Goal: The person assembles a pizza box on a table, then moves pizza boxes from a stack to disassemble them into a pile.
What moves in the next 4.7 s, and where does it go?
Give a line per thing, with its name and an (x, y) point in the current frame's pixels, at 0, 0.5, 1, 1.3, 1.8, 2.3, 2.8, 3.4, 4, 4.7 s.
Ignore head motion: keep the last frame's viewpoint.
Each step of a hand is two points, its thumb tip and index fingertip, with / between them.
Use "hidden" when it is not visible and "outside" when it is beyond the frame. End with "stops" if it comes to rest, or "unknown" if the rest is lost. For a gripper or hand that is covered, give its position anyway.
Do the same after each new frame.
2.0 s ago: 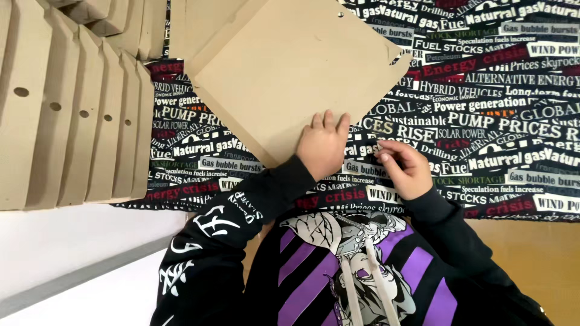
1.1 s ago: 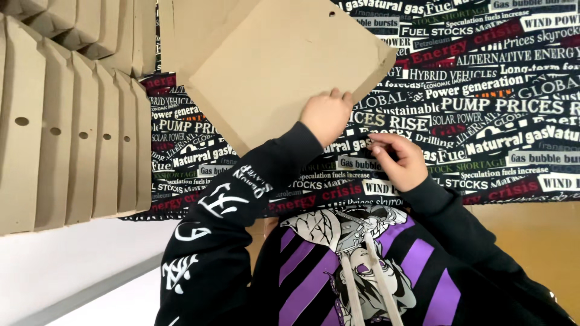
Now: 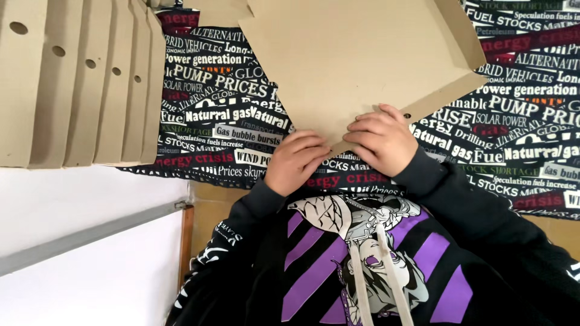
brown cardboard pizza box lid: (358, 45) (374, 41) (411, 29) (428, 35) outside outside outside stops
brown cardboard pizza box base: (217, 9) (217, 9) (217, 9) (217, 9) (217, 9) (217, 9) outside (319, 39) (315, 90) (326, 88)
left hand: (328, 155)/(331, 149) (333, 145)/(330, 142) (344, 146)/(345, 135) (343, 153)/(340, 135) (327, 105)/(328, 95) (331, 37)/(330, 2) (317, 21)/outside (326, 140)/(341, 130) (367, 36)/(368, 6) (373, 3)/(377, 4)
right hand: (350, 146)/(346, 137) (343, 144)/(345, 137) (342, 141)/(350, 141) (362, 138)/(364, 134) (441, 115)/(445, 110) (445, 116)/(451, 108) (432, 116)/(447, 87) (426, 115)/(450, 73) (390, 65)/(409, 25) (401, 5)/outside

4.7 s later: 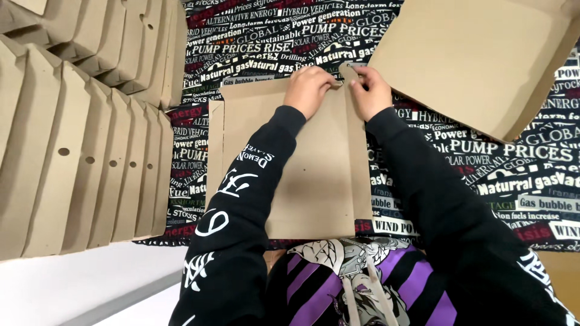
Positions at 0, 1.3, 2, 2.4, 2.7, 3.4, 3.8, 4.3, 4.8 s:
brown cardboard pizza box base: (295, 156) (295, 155) (253, 171) (240, 172) (255, 167) (257, 166) (261, 163) (265, 161) (292, 146)
left hand: (329, 83)/(333, 83) (308, 89)/(312, 77) (195, 151)/(198, 147) (245, 215)/(228, 181) (255, 249)/(238, 200) (248, 217)/(239, 200) (251, 213)/(237, 194) (251, 223)/(234, 189) (246, 212)/(244, 207)
right hand: (353, 81)/(354, 67) (330, 120)/(337, 78) (340, 117)/(336, 84) (346, 196)/(335, 146) (361, 247)/(346, 188) (349, 219)/(342, 188) (341, 224)/(335, 188) (347, 218)/(343, 184) (466, 152)/(505, 122)

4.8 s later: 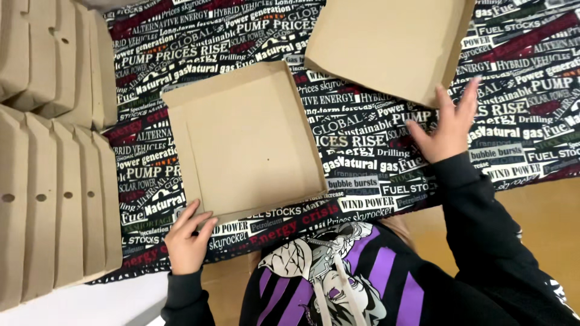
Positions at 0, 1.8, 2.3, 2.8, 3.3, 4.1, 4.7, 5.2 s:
brown cardboard pizza box lid: (391, 32) hidden hidden hidden (230, 93) (243, 101) stops
brown cardboard pizza box base: (246, 143) (238, 99) (225, 102) (214, 98) hidden hidden hidden hidden
left hand: (212, 220)/(209, 215) (215, 172)/(209, 173) (210, 170)/(205, 172) (210, 175)/(204, 172) (201, 181)/(199, 178) (153, 186)/(175, 172) (183, 171)/(173, 164) (180, 158)/(167, 158)

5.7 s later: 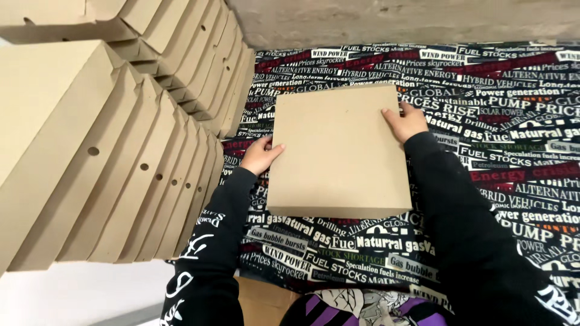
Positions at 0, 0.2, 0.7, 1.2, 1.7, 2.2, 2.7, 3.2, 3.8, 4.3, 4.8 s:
brown cardboard pizza box lid: (338, 147) (339, 149) (345, 150) (352, 149) (353, 153) (351, 155) (350, 155) (350, 162) (349, 167) (337, 168) (330, 168)
left hand: (285, 145)/(272, 137) (295, 115)/(279, 97) (323, 92)/(310, 94) (383, 85)/(370, 85) (383, 84)/(366, 87) (376, 85)/(355, 90) (377, 85)/(358, 93) (377, 94)/(357, 99) (363, 97)/(348, 103) (322, 113)/(307, 109) (297, 113)/(282, 119)

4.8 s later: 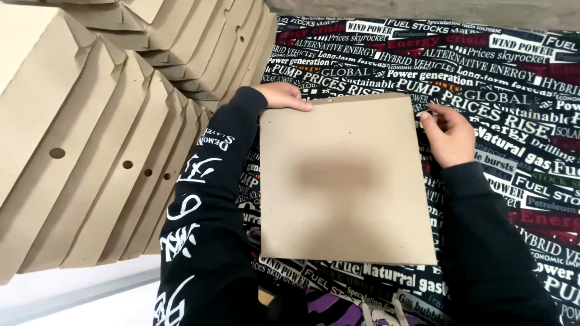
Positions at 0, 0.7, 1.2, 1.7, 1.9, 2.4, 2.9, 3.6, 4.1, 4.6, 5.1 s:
brown cardboard pizza box lid: (343, 177) (340, 173) (340, 167) (363, 180) (373, 175) (387, 149) (363, 201) (384, 136) outside outside outside
left hand: (313, 107)/(295, 110) (294, 113)/(279, 101) (261, 207)/(255, 192) (267, 215)/(271, 202) (244, 232)/(236, 217) (309, 252)/(298, 224) (274, 228)/(273, 205) outside/(235, 280) outside outside outside
right hand: (425, 116)/(431, 107) (410, 121)/(419, 109) (413, 147)/(416, 138) (425, 224)/(426, 208) (442, 275)/(461, 247) (408, 315)/(457, 273) (442, 312)/(457, 264) (441, 284)/(443, 243) (409, 265)/(424, 239) (407, 258)/(416, 234) (402, 271)/(410, 246)

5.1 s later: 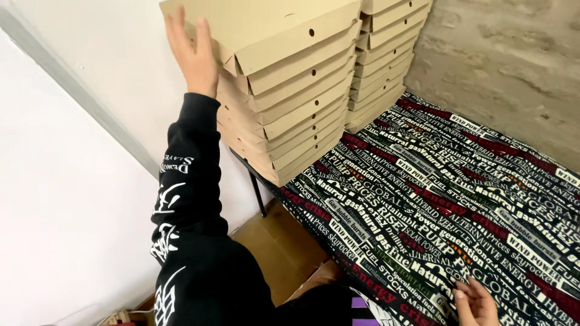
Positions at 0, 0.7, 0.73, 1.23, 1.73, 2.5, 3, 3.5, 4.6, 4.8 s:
brown cardboard pizza box lid: (258, 20) (359, 14) (359, 14) (359, 14) (359, 14) (359, 14) (359, 14) (359, 14) (259, 48) (263, 57)
left hand: (197, 20)/(184, 10) (348, 201)/(358, 192) (367, 209)/(373, 202) (377, 203)/(420, 212) (376, 201)/(422, 212) (381, 207)/(418, 208) (424, 261)/(418, 216) (297, 100)/(262, 80) (241, 52)/(229, 47) (228, 56)/(218, 60)
right hand: (458, 294)/(470, 279) (459, 297)/(458, 287) (459, 299)/(457, 289) outside/(538, 288) outside/(542, 289) outside/(537, 293) (449, 304)/(501, 286) (448, 301)/(472, 285) (447, 300)/(472, 282) (446, 298)/(470, 280)

